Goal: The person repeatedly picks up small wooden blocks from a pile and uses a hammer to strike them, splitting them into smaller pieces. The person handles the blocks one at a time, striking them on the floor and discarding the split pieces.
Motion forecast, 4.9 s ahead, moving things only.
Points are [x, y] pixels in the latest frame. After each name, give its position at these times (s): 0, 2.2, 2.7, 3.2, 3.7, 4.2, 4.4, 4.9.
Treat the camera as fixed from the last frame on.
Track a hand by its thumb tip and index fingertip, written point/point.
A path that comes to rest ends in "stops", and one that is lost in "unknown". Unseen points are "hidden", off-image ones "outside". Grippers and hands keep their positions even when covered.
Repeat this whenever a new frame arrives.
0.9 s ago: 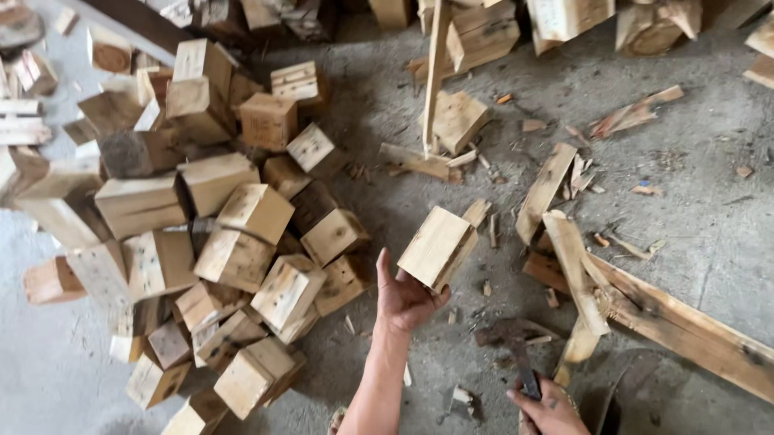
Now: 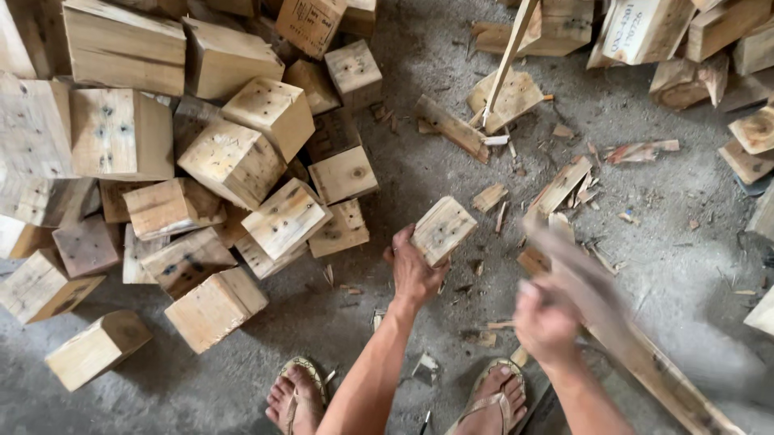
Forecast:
claw hammer: [574, 272] [494, 329] stops
pale wooden block with nail holes: [443, 230] hidden hidden hidden [85, 257] stops
knotted wooden block with splintered strip: hidden outside outside [661, 261] [466, 251] [450, 261] [453, 241] [445, 242]
right hand: [532, 301]/[536, 289] [610, 301]/[622, 297] outside [695, 302]/[643, 270] [503, 279]/[510, 264] [657, 256]/[660, 241] [642, 272]/[703, 258] [486, 344]/[491, 336]

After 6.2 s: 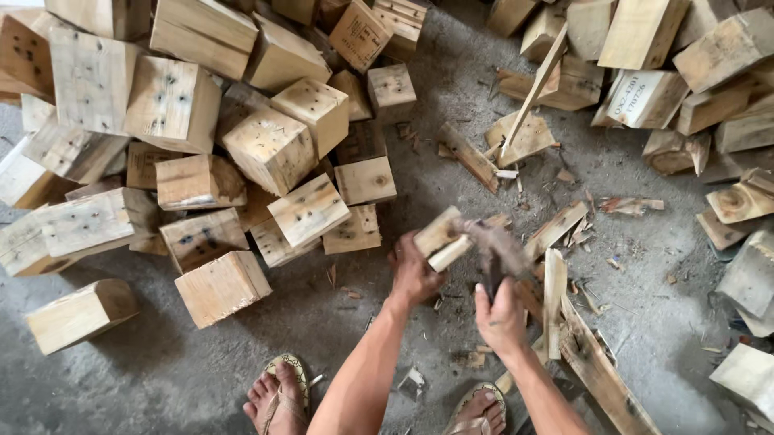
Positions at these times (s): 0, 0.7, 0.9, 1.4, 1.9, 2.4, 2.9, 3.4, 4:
claw hammer: [493, 256] [564, 260] [573, 320] [521, 279] [521, 268] [521, 293] [486, 350] stops
knotted wooden block with splintered strip: [443, 238] [449, 247] [450, 246] [448, 243] [449, 243] [453, 241] [63, 191] hidden hidden
left hand: [448, 269]/[417, 224] [447, 279]/[420, 234] [447, 277]/[419, 232] [446, 274]/[419, 231] [450, 271]/[421, 227] [448, 269]/[418, 226] [123, 181]/[48, 219] [382, 222]/[360, 188] [363, 224]/[366, 191]
right hand: [482, 281]/[492, 286] [525, 307]/[532, 307] [502, 305]/[513, 297] [510, 292]/[510, 294] [497, 291]/[506, 295] [488, 311]/[499, 316] [457, 350]/[470, 342] [466, 359]/[478, 342] [688, 64]/outside

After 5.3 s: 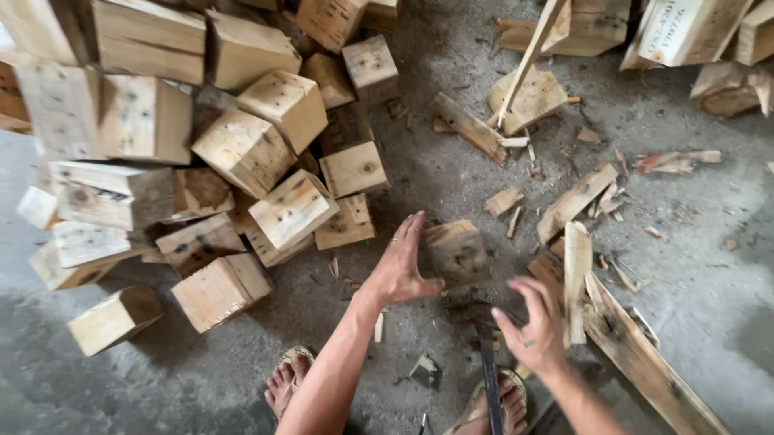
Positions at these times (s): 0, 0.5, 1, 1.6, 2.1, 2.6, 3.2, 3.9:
claw hammer: [486, 344] [504, 343] [494, 270] [509, 274] [510, 303] hidden hidden hidden
weathered gray-brown wooden block: [455, 253] [461, 246] [461, 246] [463, 243] [460, 243] [82, 250] hidden hidden
wooden block stamped with numbers: [671, 30] [671, 30] [671, 30] [671, 30] [671, 30] [671, 30] [671, 30] [654, 61]
left hand: [436, 285]/[415, 215] [459, 285]/[431, 222] [463, 280]/[432, 217] [465, 279]/[431, 217] [464, 285]/[429, 221] [134, 253]/[68, 304] [275, 214]/[226, 198] [298, 211]/[233, 197]
right hand: [485, 319]/[506, 286] [499, 364]/[509, 347] [491, 288]/[505, 288] [503, 297]/[517, 291] [496, 319]/[510, 321] [434, 312]/[444, 310] [510, 306]/[511, 294] [624, 83]/[704, 38]

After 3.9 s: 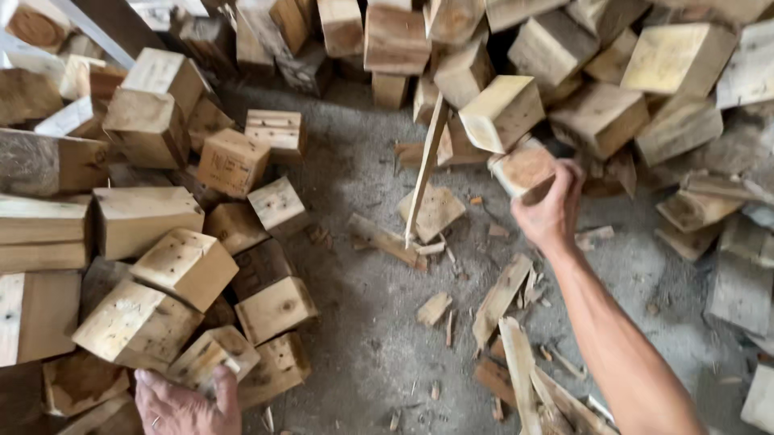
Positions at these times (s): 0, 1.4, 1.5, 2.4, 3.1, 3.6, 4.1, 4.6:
claw hammer: hidden [482, 432] outside [437, 382] outside outside outside [536, 381]
wooden block stamped with numbers: [525, 170] [383, 363] [385, 359] [381, 360] [378, 355] [382, 345] stops
left hand: [218, 362]/[135, 367] [374, 384]/[356, 343] [377, 384]/[359, 347] [380, 380]/[360, 335] [375, 373]/[361, 339] [375, 366]/[362, 330] [384, 365]/[370, 332] [381, 361]/[368, 321]
right hand: [509, 187]/[556, 151] outside outside [444, 413]/[452, 388] outside/[461, 429] [488, 415]/[497, 422] [474, 386]/[487, 391] [483, 390]/[493, 400]

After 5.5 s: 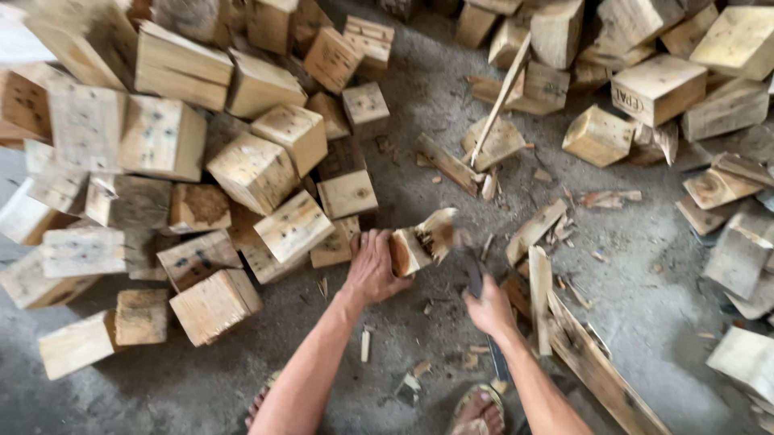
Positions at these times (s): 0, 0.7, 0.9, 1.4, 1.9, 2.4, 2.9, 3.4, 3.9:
claw hammer: [474, 275] [533, 306] [502, 291] [638, 353] [587, 307] [545, 285] [507, 280] [490, 292] [510, 334]
wooden block stamped with numbers: [409, 251] [432, 257] [419, 258] [431, 259] [446, 268] [437, 285] [443, 282] [436, 290] [433, 256]
left hand: [407, 283]/[387, 231] [432, 289]/[413, 235] [422, 288]/[404, 236] [429, 256]/[410, 241] [446, 278]/[422, 242] [429, 312]/[414, 257] [434, 299]/[423, 253] [422, 313]/[419, 259] [408, 246]/[432, 263]
right hand: [472, 289]/[478, 282] [491, 312]/[502, 309] [475, 317]/[482, 315] [528, 331]/[535, 336] [512, 313]/[517, 320] [502, 316]/[507, 320] [485, 308]/[493, 304] [469, 317]/[476, 313] [472, 357]/[477, 360]

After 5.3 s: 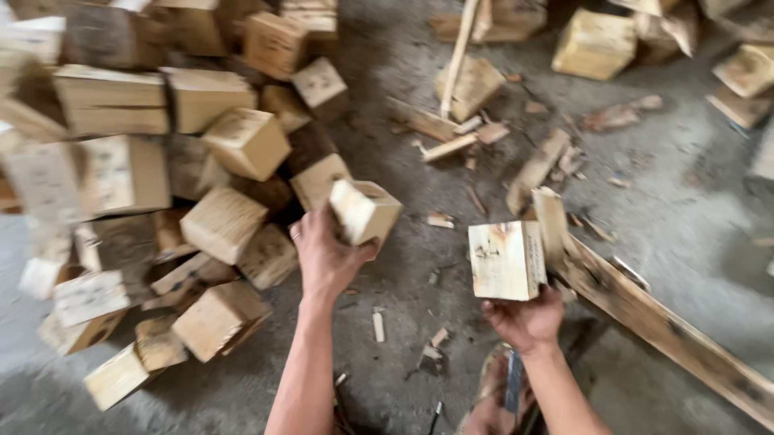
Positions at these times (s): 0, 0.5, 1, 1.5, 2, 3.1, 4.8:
claw hammer: [513, 377] [513, 377] [513, 377] [526, 298] [478, 260] [473, 180] [393, 178]
wooden block stamped with numbers: [507, 260] [509, 263] [454, 271] [372, 216] [389, 231] [402, 200] [407, 174]
wooden block with orange streak: [363, 213] [420, 205] [421, 205] [421, 205] [421, 205] [421, 205] hidden
left hand: [371, 248]/[337, 207] [427, 254]/[409, 193] [442, 315]/[420, 234] [388, 251]/[340, 210] [410, 254]/[355, 238] [419, 228]/[367, 199] [431, 211]/[376, 182]
right hand: [548, 284]/[508, 262] [542, 289]/[516, 254] [488, 303]/[487, 238] [507, 343]/[527, 318] [482, 295]/[486, 277] [477, 229]/[487, 212] [465, 208]/[478, 206]

